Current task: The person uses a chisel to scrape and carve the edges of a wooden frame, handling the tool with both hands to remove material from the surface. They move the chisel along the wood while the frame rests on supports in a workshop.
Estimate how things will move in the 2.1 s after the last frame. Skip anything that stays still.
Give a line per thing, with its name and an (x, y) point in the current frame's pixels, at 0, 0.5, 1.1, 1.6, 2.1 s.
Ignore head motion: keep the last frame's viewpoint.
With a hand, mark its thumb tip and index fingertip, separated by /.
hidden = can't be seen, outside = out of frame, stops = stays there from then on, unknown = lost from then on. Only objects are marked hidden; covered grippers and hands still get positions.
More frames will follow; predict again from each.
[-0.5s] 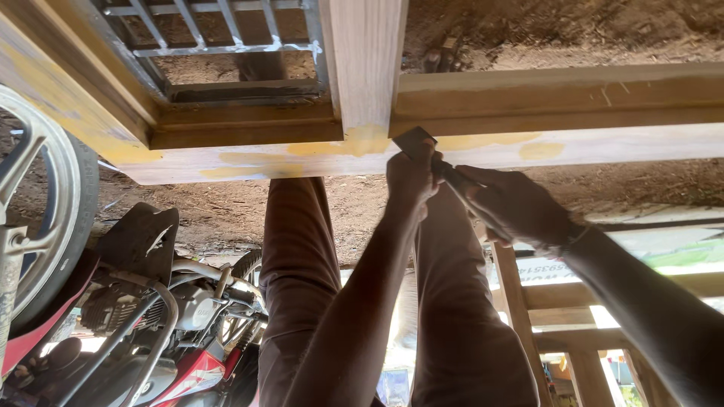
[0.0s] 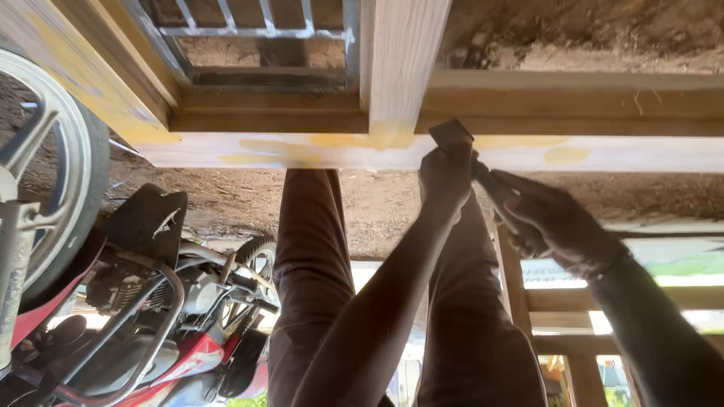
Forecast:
wide-bladed chisel: (482, 174) (480, 181) (454, 194) (474, 199) (472, 198)
left hand: (459, 145)/(471, 162) (457, 148)/(466, 165) (455, 149)/(464, 166) (460, 162)/(471, 175) (459, 159)/(467, 169)
right hand: (507, 199)/(484, 182) (499, 197)/(478, 185) (461, 215)/(443, 190) (501, 221)/(477, 201) (496, 215)/(475, 198)

